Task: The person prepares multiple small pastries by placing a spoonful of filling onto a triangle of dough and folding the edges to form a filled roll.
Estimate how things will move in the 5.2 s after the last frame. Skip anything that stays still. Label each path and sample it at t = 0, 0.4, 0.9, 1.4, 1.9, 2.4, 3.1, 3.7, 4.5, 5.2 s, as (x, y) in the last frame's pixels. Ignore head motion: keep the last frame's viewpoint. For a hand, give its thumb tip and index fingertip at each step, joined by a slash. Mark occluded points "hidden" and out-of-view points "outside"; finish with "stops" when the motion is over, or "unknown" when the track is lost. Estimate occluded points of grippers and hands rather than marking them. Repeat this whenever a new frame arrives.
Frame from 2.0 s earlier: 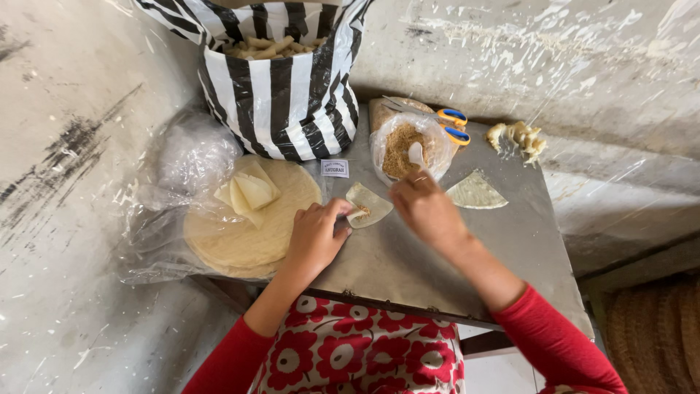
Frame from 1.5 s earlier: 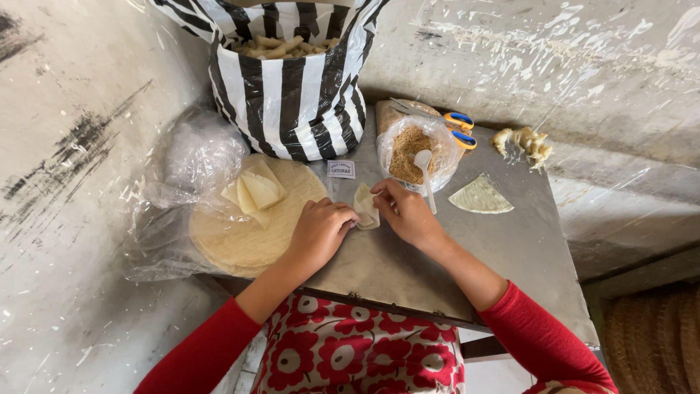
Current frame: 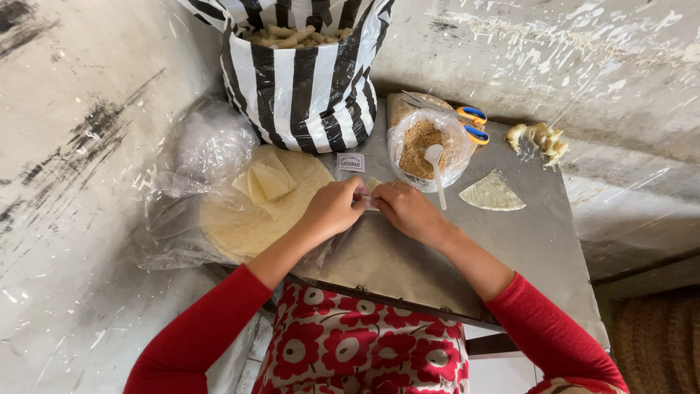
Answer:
triangular dough wrapper with filling: (371, 198) (370, 200) (372, 198) (372, 195) (369, 208) (373, 197) (374, 196) (382, 203) (386, 194) (372, 106)
left hand: (363, 202)/(362, 192) (363, 202)/(361, 200) (367, 201)/(359, 201) (366, 203)/(361, 201) (364, 208)/(358, 203) (358, 212)/(356, 202) (366, 202)/(365, 192) (375, 202)/(376, 196) (383, 196)/(383, 190) (368, 112)/(369, 96)
right hand: (372, 205)/(377, 199) (375, 201)/(377, 194) (381, 203)/(387, 200) (379, 202)/(381, 198) (384, 207)/(378, 204) (389, 206)/(376, 184) (391, 208)/(378, 190) (393, 205)/(388, 198) (398, 188)/(393, 189) (415, 165)/(417, 160)

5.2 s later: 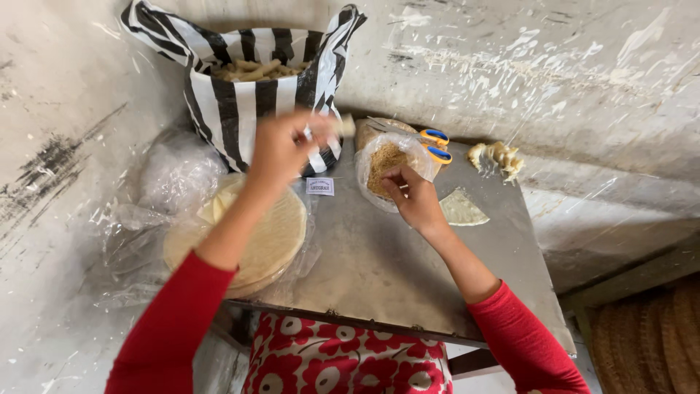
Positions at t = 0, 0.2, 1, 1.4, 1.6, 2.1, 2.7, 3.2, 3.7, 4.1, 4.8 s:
triangular dough wrapper with filling: (337, 128) (275, 12) hidden hidden hidden hidden hidden hidden hidden hidden hidden
triangular dough wrapper: (463, 209) (463, 209) (456, 213) (467, 200) (467, 200) (484, 164) (372, 229) (364, 230) stops
white plastic spoon: (405, 185) (405, 185) (405, 185) (405, 185) (405, 185) (405, 185) (405, 185) (400, 181) (420, 164) (417, 170) (426, 167)
left hand: (333, 135)/(334, 119) (275, 16)/outside (384, 219)/(384, 215) (375, 214)/(376, 206) (375, 216)/(375, 209) (368, 209)/(367, 205) (356, 193)/(349, 212) (350, 227)/(348, 215) (347, 245)/(348, 233) (337, 243)/(338, 231) (341, 241)/(335, 227)
right hand: (385, 182)/(387, 176) (395, 173)/(396, 168) (452, 201)/(454, 200) (467, 183)/(484, 179) (461, 203)/(478, 187) (489, 160)/(498, 143) (383, 222)/(377, 200) (403, 207)/(397, 197) (438, 162)/(437, 159) (451, 158)/(444, 164) (467, 157)/(457, 164)

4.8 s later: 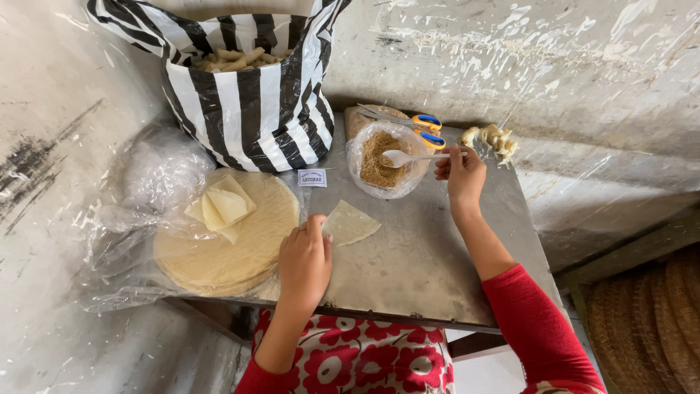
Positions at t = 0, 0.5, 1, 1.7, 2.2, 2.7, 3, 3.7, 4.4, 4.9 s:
triangular dough wrapper: (350, 224) (350, 224) (350, 224) (350, 224) (350, 224) (347, 224) (340, 225) (330, 225) (332, 219) (337, 223)
white plastic spoon: (415, 158) (370, 205) (366, 214) (351, 230) (356, 226) (390, 169) (379, 170) stops
left hand: (330, 237)/(323, 222) (327, 234)/(319, 213) (321, 233)/(315, 212) (317, 236)/(313, 214) (318, 236)/(314, 216) (329, 242)/(326, 217) (330, 248)/(324, 222) (324, 245)/(330, 238) (330, 231)/(322, 209) (331, 224)/(327, 212)
right hand: (455, 146)/(445, 153) (417, 176)/(405, 187) (405, 198)/(396, 202) (382, 243)/(376, 239) (378, 246)/(375, 240) (406, 194)/(399, 181) (365, 221)/(371, 210) (349, 222)/(345, 212) (343, 230)/(335, 221) (343, 226)/(350, 209)

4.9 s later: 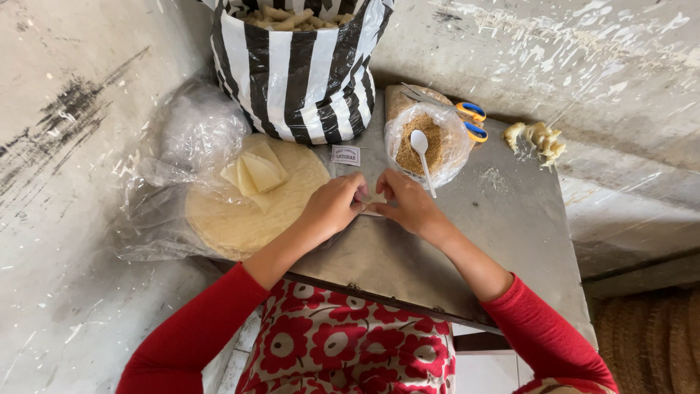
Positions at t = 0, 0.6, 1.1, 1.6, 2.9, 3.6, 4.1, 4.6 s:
triangular dough wrapper: (373, 205) (375, 197) (377, 200) (374, 206) (369, 186) hidden hidden hidden
left hand: (363, 204)/(361, 191) (369, 203)/(361, 201) (368, 208)/(363, 203) (370, 205)/(361, 203) (301, 218)/(299, 212) (296, 227)/(287, 224) (260, 233)/(244, 214) (266, 237)/(256, 217)
right hand: (375, 208)/(385, 191) (384, 206)/(385, 201) (383, 210)/(384, 203) (386, 208)/(384, 202) (381, 191)/(379, 171) (282, 70)/(265, 59) (259, 177)/(263, 172) (237, 197)/(243, 162)

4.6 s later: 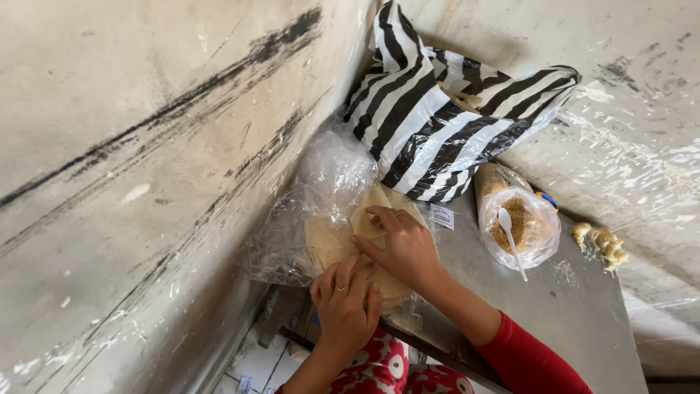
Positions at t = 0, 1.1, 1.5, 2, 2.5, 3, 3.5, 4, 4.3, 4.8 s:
stack of triangular dough wrappers: (374, 213) (388, 215) (464, 270) (531, 384) (543, 332) (554, 339) (543, 334) (544, 336) (546, 339) (538, 323)
triangular dough wrapper: hidden hidden hidden hidden hidden (607, 296) (643, 330) (585, 314) (614, 302) (584, 293)
left hand: (375, 286)/(370, 263) (380, 293)/(362, 269) (377, 294)/(363, 270) (453, 350)/(443, 297) (546, 303)/(546, 311) (562, 317)/(554, 304) (549, 311)/(543, 312) (550, 309)/(548, 312) (552, 311)/(548, 314) (539, 305)/(529, 300)
right hand: (356, 239)/(371, 209) (392, 217)/(391, 200) (492, 271)/(485, 258) (547, 375)/(533, 341) (581, 301)/(572, 295) (584, 291)/(581, 285) (630, 307)/(632, 300) (562, 315)/(578, 319) (584, 297)/(593, 288) (568, 298)/(588, 290)

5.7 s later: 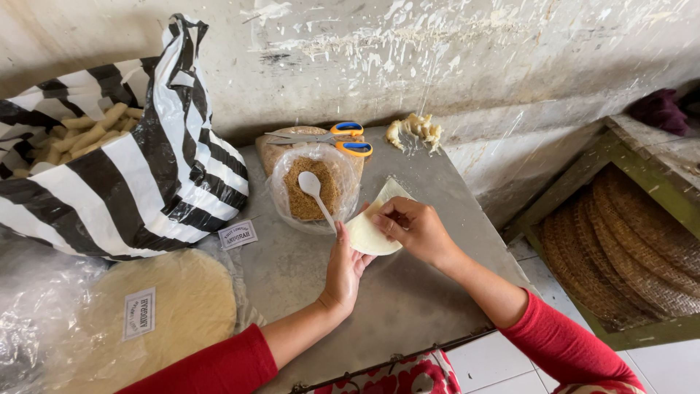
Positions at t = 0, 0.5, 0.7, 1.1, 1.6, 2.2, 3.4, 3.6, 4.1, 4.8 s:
stack of triangular dough wrappers: (371, 233) (378, 246) (381, 246) (383, 240) (387, 250) (391, 287) (383, 257) (374, 235) (365, 236) (367, 232)
left hand: (336, 223)/(365, 205) (348, 225)/(371, 213) (344, 223)/(370, 211) (343, 221)/(369, 207) (353, 227)/(379, 229) (363, 237)/(397, 248) (352, 230)/(377, 225) (332, 221)/(358, 203) (343, 228)/(365, 205) (374, 233)/(363, 204)
right hand: (377, 220)/(384, 221) (372, 238)/(369, 224) (377, 228)/(372, 221) (384, 212)/(382, 210) (377, 235)/(380, 211) (409, 191)/(410, 177) (414, 192)/(414, 183) (393, 220)/(386, 211) (369, 241)/(369, 231) (381, 230)/(371, 222)

